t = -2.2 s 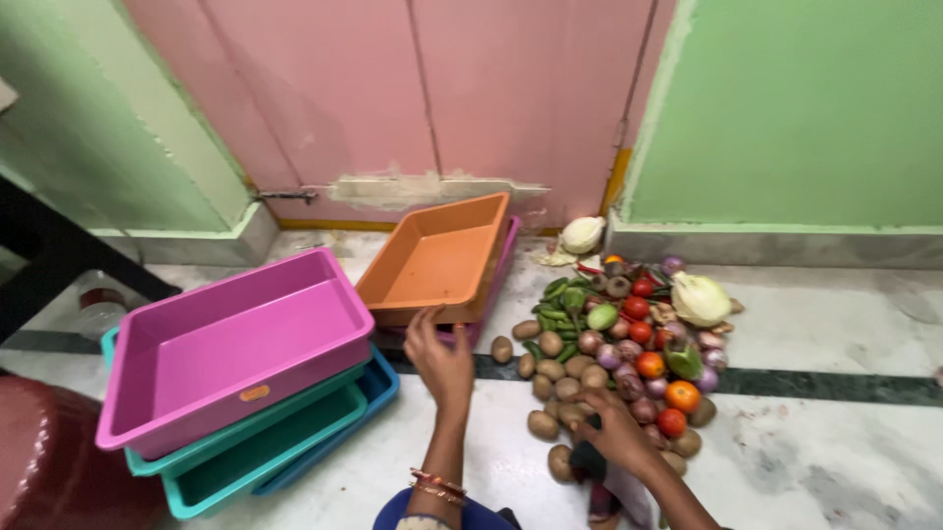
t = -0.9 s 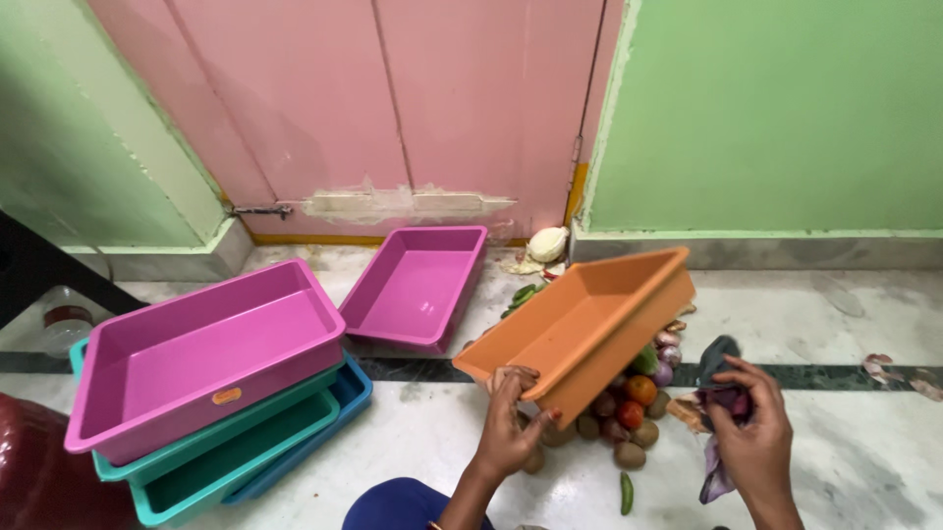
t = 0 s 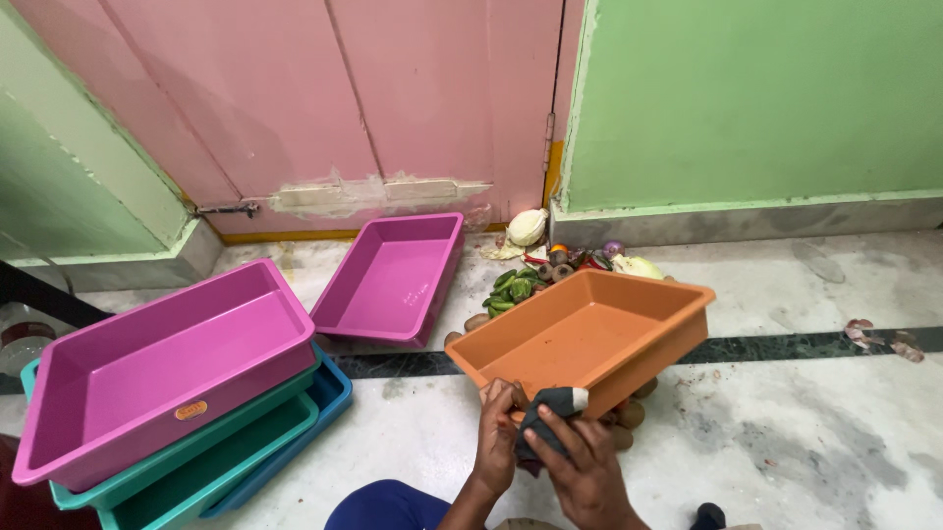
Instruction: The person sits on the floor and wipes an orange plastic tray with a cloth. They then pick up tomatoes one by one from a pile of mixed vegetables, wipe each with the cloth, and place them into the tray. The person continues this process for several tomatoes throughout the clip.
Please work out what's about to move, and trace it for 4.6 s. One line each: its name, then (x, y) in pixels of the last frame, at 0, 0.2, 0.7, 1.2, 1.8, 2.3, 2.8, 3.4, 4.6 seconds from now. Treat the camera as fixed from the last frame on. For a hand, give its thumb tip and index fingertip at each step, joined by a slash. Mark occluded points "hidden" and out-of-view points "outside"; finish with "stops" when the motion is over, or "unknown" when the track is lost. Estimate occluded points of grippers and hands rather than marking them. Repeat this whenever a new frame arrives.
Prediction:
orange plastic tray: (581, 339) (582, 352) (581, 356) (569, 374) (593, 399) (618, 402) (638, 411) (615, 414) (591, 409)
purple and grey cloth: (548, 418) (583, 404) (623, 390) (605, 427) (718, 373) (676, 325) (557, 314) (524, 407) (682, 366)
left hand: (499, 415)/(519, 416) (494, 408)/(511, 420) (501, 396)/(506, 419) (482, 373)/(476, 363) (516, 394)/(491, 353) (546, 404)/(540, 360) (559, 411)/(544, 362) (482, 370)/(514, 349) (507, 372)/(498, 344)
right hand: (550, 466)/(531, 432) (581, 438)/(570, 404) (605, 429)/(602, 384) (593, 454)/(580, 431) (718, 353)/(745, 333) (672, 337)/(674, 300) (559, 355)/(540, 315) (523, 463)/(515, 417) (690, 395)/(681, 367)

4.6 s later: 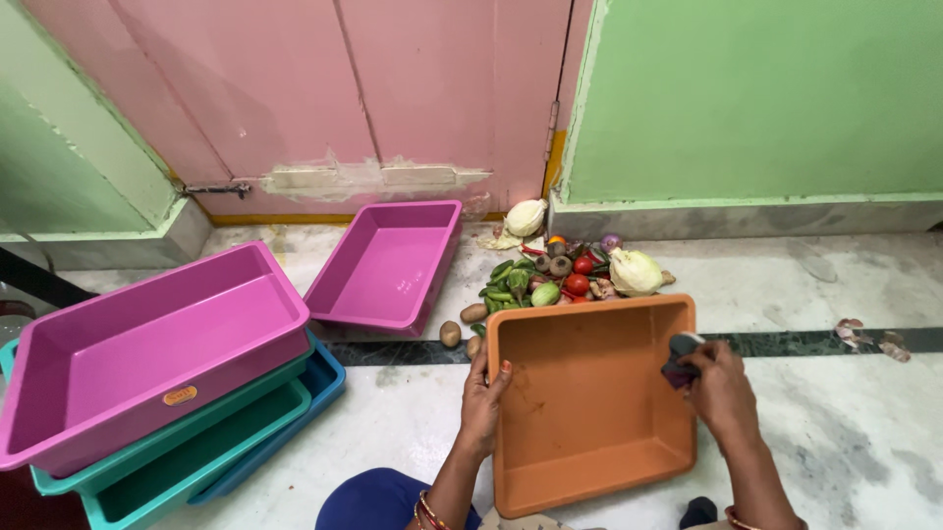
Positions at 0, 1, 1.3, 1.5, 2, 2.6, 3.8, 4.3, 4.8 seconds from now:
orange plastic tray: (592, 402) (596, 395) (599, 402) (607, 401) (606, 400) (617, 403) (618, 402) (612, 398) (606, 395)
purple and grey cloth: (682, 361) (615, 437) (652, 340) (643, 343) (642, 432) (627, 358) (550, 449) (635, 362) (554, 431)
left hand: (509, 363)/(499, 335) (506, 356)/(497, 332) (513, 359)/(505, 334) (521, 364)/(510, 335) (519, 362)/(508, 335) (528, 365)/(513, 336) (525, 365)/(515, 337) (521, 362)/(515, 335) (515, 359)/(508, 333)
right hand: (688, 390)/(681, 362) (620, 418)/(604, 407) (662, 351)/(654, 323) (641, 359)/(653, 319) (645, 414)/(651, 408) (634, 350)/(644, 326) (537, 470)/(517, 447) (647, 374)/(634, 342) (572, 446)/(546, 431)

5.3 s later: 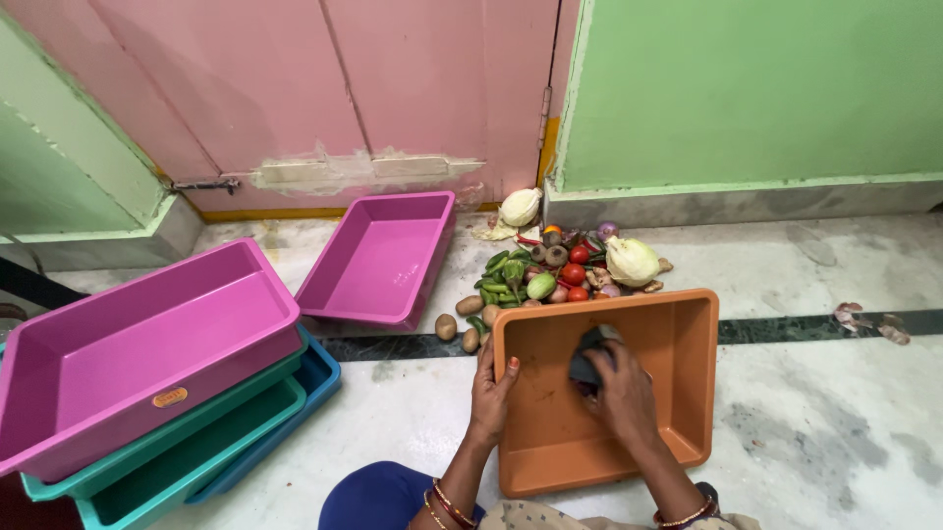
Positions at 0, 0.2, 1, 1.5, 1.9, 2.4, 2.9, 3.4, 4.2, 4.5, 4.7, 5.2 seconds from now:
orange plastic tray: (606, 392) (608, 393) (603, 391) (607, 393) (596, 356) (597, 354) (597, 353) (602, 360) (589, 351) (585, 351) (583, 347) (555, 338)
purple and grey cloth: (591, 362) (630, 376) (579, 440) (536, 458) (553, 464) (638, 393) (564, 434) (547, 460) (658, 393) (608, 418) (561, 460) (573, 446)
left hand: (516, 359)/(506, 331) (518, 361)/(504, 331) (512, 358)/(500, 331) (517, 361)/(503, 334) (502, 352)/(497, 329) (501, 352)/(491, 325) (503, 353)/(493, 326) (505, 355)/(496, 329) (494, 350)/(482, 323) (489, 345)/(483, 323) (486, 345)/(480, 323) (463, 333)/(424, 317)
right hand: (592, 396)/(589, 350) (616, 391)/(638, 354) (575, 443)/(585, 422) (528, 477)/(517, 450) (567, 478)/(548, 470) (647, 418)/(627, 383) (571, 445)/(548, 414) (548, 460)/(521, 443) (646, 397)/(650, 376) (583, 423)/(591, 401) (555, 463)/(536, 441) (558, 454)/(534, 438)

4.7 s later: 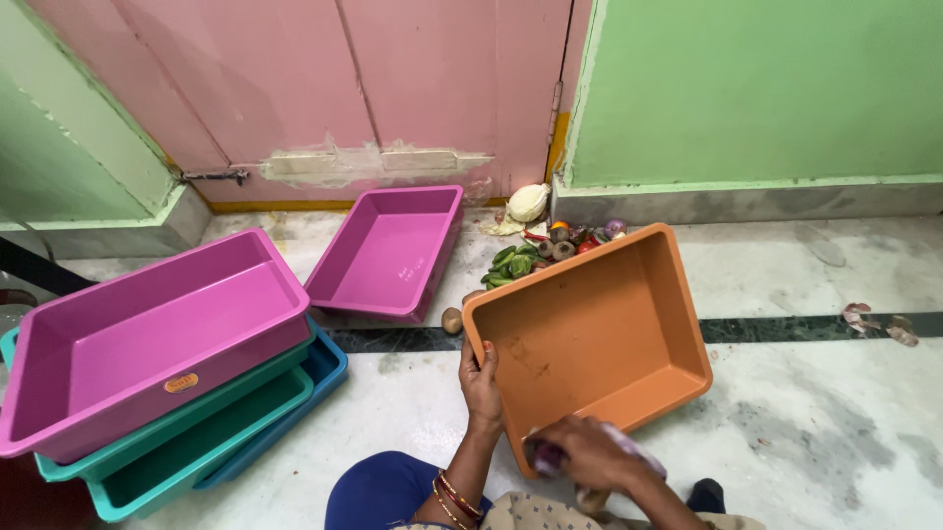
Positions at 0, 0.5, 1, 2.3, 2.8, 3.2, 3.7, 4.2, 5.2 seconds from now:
orange plastic tray: (586, 344) (559, 335) (695, 369) (643, 387) (626, 370) (591, 358) (566, 340) (545, 328) (630, 363)
purple and grey cloth: (563, 458) (576, 444) (686, 461) (742, 351) (734, 376) (692, 387) (672, 372) (611, 359) (582, 361)
left hand: (489, 341)/(484, 319) (466, 329)/(428, 312) (568, 380)/(546, 326) (530, 371)/(543, 377) (502, 361)/(520, 363) (482, 355)/(503, 350) (477, 361)/(508, 355) (467, 372)/(493, 359) (512, 368)/(552, 365)
right hand: (557, 461)/(538, 438) (560, 451)/(536, 436) (683, 464)/(637, 430) (725, 352)/(728, 324) (760, 338)/(741, 350) (707, 347)/(688, 362) (690, 354)/(674, 349) (596, 381)/(626, 346) (564, 390)/(550, 358)

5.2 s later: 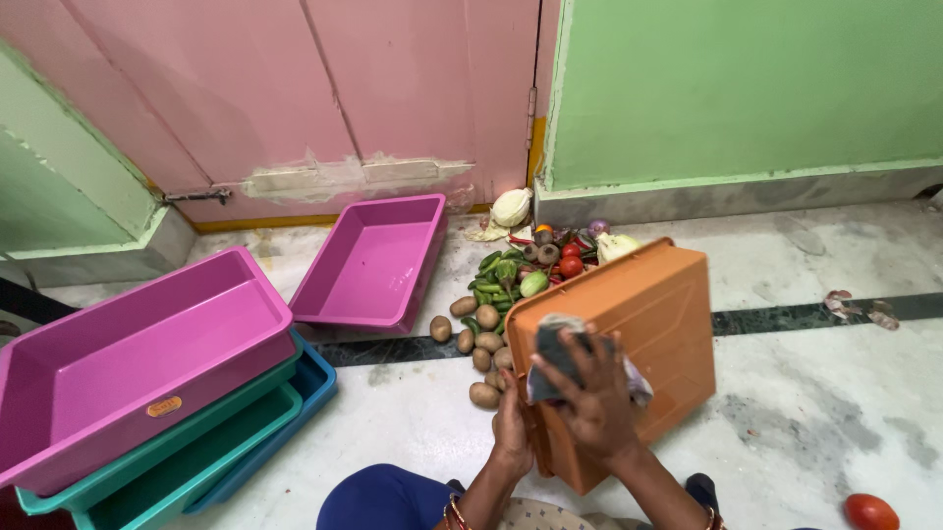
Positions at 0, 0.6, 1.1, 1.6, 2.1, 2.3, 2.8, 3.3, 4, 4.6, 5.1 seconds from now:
orange plastic tray: (616, 361) (628, 362) (622, 382) (846, 340) (814, 357) (808, 358) (802, 363) stops
purple and grey cloth: (567, 361) (761, 317) (816, 363) outside (794, 393) (761, 404) (814, 406) (878, 510) (877, 440) (596, 417) (551, 385)
orange-red tomato: (871, 512) (871, 512) (871, 512) (871, 512) (871, 512) (871, 512) (872, 515) (872, 518) (851, 410) (544, 388) (551, 373)
left hand: (500, 371)/(541, 367) (488, 367)/(528, 361) (474, 364)/(501, 353) (499, 358)/(519, 357) (501, 359)/(521, 359) (500, 360)/(520, 359) (502, 360)/(520, 361) (507, 362)/(522, 362) (496, 363)/(510, 364) (536, 377)/(556, 386) (547, 384)/(563, 376)
right hand: (552, 390)/(535, 359) (741, 318)/(772, 302) (785, 351)/(771, 341) (907, 373)/(934, 364) (776, 384)/(783, 352) (750, 394)/(755, 370) (800, 395)/(820, 371) (832, 504)/(847, 493) (839, 426)/(859, 407) (577, 401)/(590, 368) (536, 396)/(555, 345)

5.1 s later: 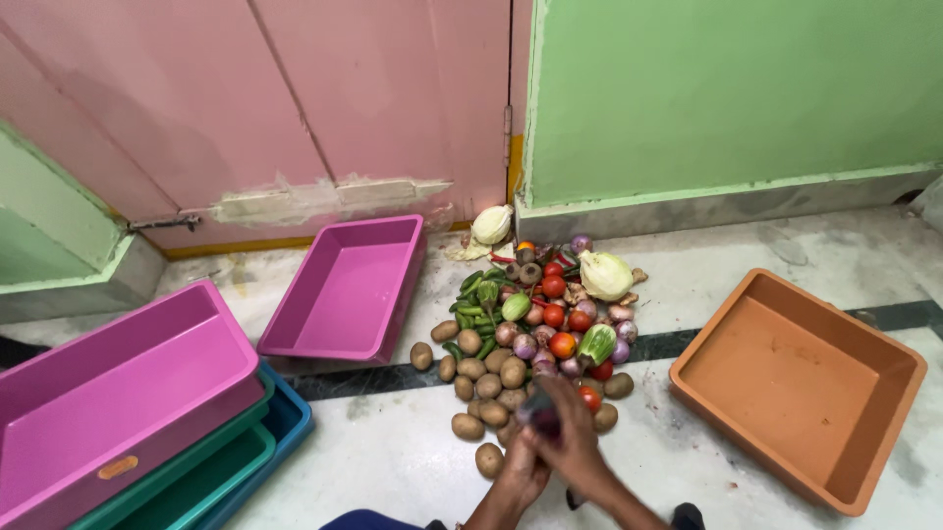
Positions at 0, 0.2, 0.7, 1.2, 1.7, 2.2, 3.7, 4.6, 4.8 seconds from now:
purple and grey cloth: (541, 418) (530, 406) (566, 421) (549, 423) (548, 421) (584, 437) (564, 445) (754, 404) (747, 418)
orange-red tomato: (543, 430) (546, 427) (551, 419) (557, 420) (562, 421) (567, 421) (549, 420) hidden hidden
left hand: (538, 411)/(555, 402) (515, 403)/(538, 396) (531, 398)/(548, 392) (540, 398)/(543, 386) (537, 400)/(541, 390) (561, 419)/(563, 397) (538, 405)/(548, 398) stops
right hand: (526, 431)/(544, 375) (538, 444)/(522, 400) (572, 404)/(559, 389) (560, 426)/(557, 385) (562, 428)/(554, 389) (596, 408)/(579, 400) (562, 419)/(570, 386) (735, 383)/(742, 363) (747, 406)/(741, 381)

